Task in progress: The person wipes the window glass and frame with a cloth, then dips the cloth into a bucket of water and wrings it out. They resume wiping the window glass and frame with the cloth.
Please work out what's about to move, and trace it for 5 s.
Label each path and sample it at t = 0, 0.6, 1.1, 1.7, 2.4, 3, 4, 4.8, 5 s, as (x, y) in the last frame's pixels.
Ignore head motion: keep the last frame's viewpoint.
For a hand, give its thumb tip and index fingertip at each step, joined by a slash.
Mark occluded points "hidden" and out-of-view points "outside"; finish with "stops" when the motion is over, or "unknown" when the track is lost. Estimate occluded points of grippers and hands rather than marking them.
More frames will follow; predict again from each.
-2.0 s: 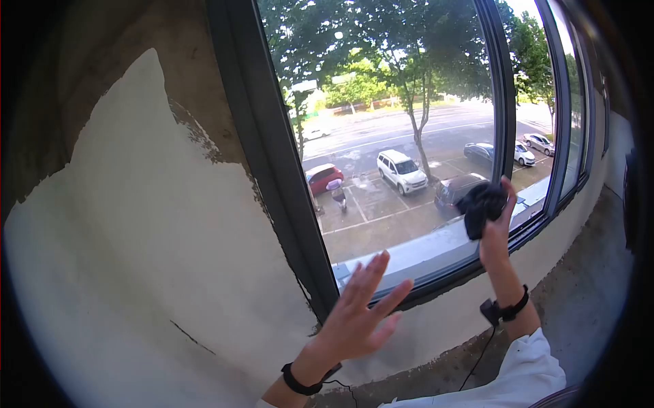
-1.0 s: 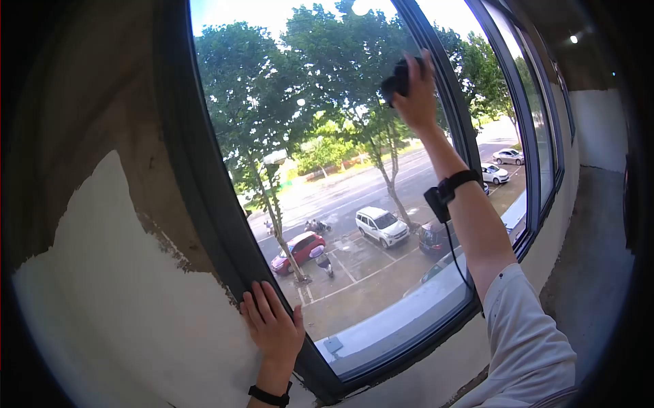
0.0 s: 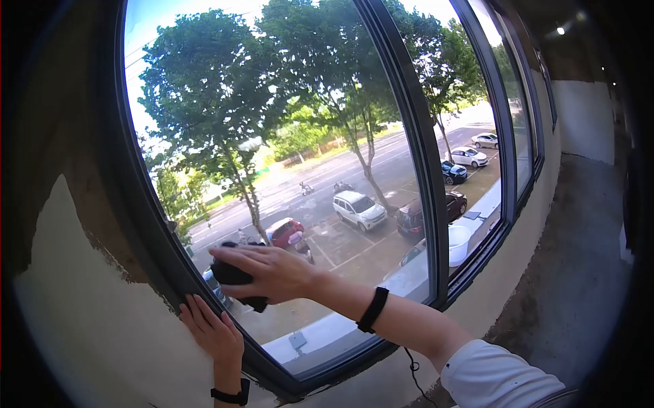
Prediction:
black cleaning cloth: (240, 273) (188, 222) (316, 122) (384, 144) (327, 228) (302, 278) (401, 172) (277, 303) (323, 259)
right hand: (242, 287)/(217, 279) (183, 232)/(183, 226) (313, 135)/(312, 111) (379, 150)/(373, 125) (324, 245)/(317, 230) (297, 301)/(287, 297) (405, 188)/(391, 167) (278, 313)/(277, 312) (327, 263)/(317, 257)

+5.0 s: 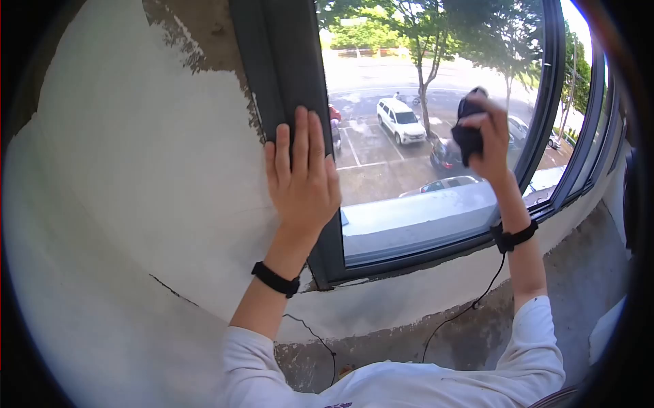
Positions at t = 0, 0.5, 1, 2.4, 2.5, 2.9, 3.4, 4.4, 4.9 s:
black cleaning cloth: (469, 126) (380, 215) (481, 102) (462, 119) (399, 131) (453, 219) (382, 241) (472, 185) (466, 217)
left hand: (321, 162)/(314, 119) (297, 160)/(307, 126) (347, 160)/(309, 127) (320, 174)/(318, 134) (321, 172)/(318, 133) (335, 169)/(321, 133) stops
right hand: (467, 133)/(467, 122) (360, 220)/(362, 223) (472, 111)/(479, 100) (463, 121)/(467, 98) (404, 142)/(397, 119) (454, 218)/(454, 216) (370, 252)/(376, 253) (468, 187)/(469, 186) (464, 216)/(467, 217)

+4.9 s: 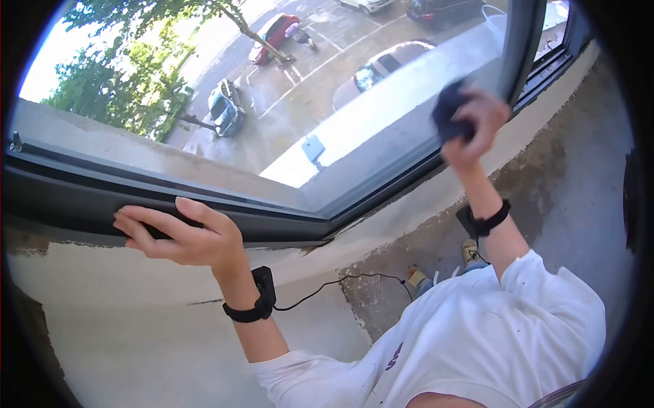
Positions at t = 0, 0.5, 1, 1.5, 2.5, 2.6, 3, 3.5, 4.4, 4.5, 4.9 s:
black cleaning cloth: (456, 113) (389, 172) (291, 154) (423, 1) (427, 125) (509, 36) (310, 148) hidden (445, 84) (492, 53) (352, 95)
right hand: (451, 113)/(457, 114) (369, 197)/(369, 199) (276, 194)/(282, 193) (409, 10)/outside (425, 135)/(429, 137) (496, 29)/(512, 27) (296, 188)/(286, 184) unknown

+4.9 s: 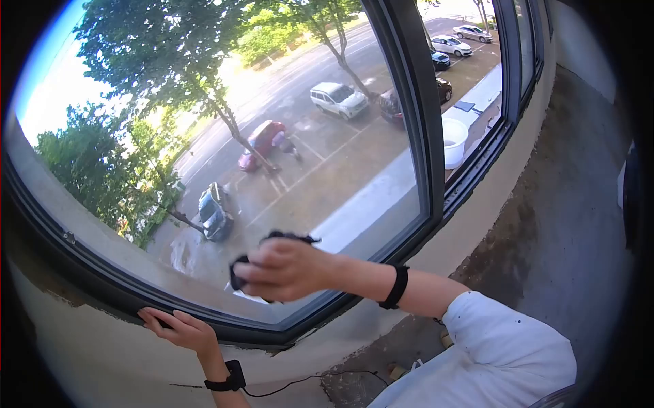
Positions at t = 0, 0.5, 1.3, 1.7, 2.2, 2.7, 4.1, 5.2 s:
black cleaning cloth: (266, 267) (332, 194) (364, 261) (403, 202) (391, 249) (261, 311) (41, 78) hidden
left hand: (174, 313)/(146, 307) (173, 312)/(146, 307) (172, 311)/(145, 307) (175, 309)/(145, 308) (175, 310)/(146, 306) (179, 310)/(152, 303) (174, 313)/(158, 302) (181, 312)/(159, 301)
right hand: (258, 289)/(252, 284) (321, 206)/(329, 194) (353, 274)/(354, 276) (396, 204)/(404, 201) (386, 254)/(390, 252) (255, 321)/(253, 323) unknown

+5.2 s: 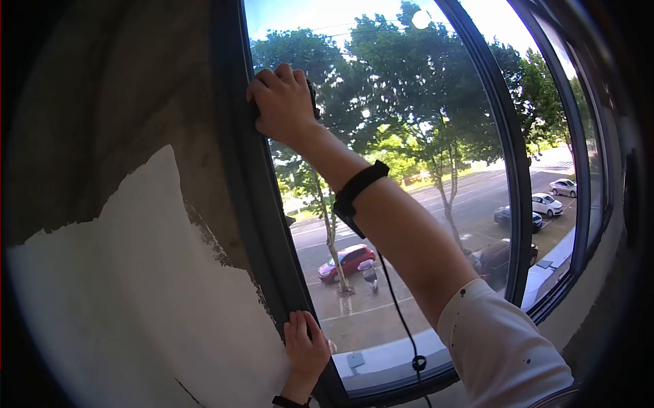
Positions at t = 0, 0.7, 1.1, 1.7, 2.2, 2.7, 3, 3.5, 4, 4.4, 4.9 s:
black cleaning cloth: (286, 101) (299, 158) (420, 84) (474, 102) (421, 174) (462, 163) (483, 158) (422, 151) (436, 163) (447, 173) (430, 100)
right hand: (267, 105)/(254, 97) (293, 171)/(275, 161) (407, 86)/(407, 77) (465, 108)/(462, 100) (417, 170)/(410, 170) unknown

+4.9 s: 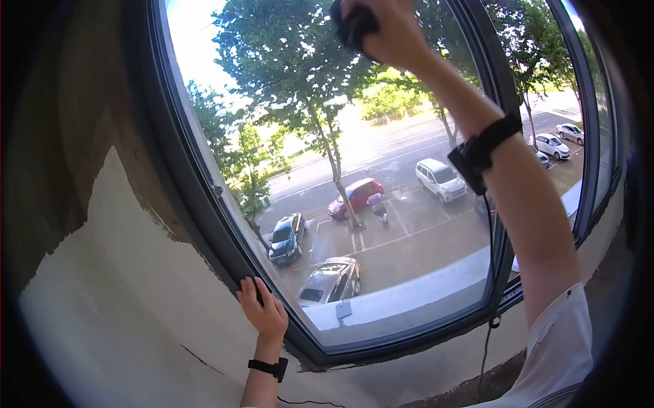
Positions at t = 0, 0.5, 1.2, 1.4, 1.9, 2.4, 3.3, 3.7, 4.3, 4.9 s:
black cleaning cloth: (356, 26) (406, 54) (429, 100) outside (416, 87) (319, 236) (404, 233) (410, 6) (464, 51) (287, 226)
left hand: (268, 297)/(256, 278) (271, 298)/(260, 278) (269, 298)/(256, 278) (270, 298)/(258, 278) (272, 299)/(268, 276) (273, 298)/(272, 279) (268, 296)/(249, 280) (267, 297)/(250, 280) (270, 297)/(255, 280) (270, 296)/(255, 280)
right hand: (366, 29)/(356, 16) (415, 60)/(402, 39) (425, 114)/(415, 97) (404, 2)/outside (423, 108)/(402, 85) (320, 246)/(299, 236) (397, 252)/(388, 245) (396, 15)/outside (459, 58)/(455, 31) (312, 226)/(275, 235)

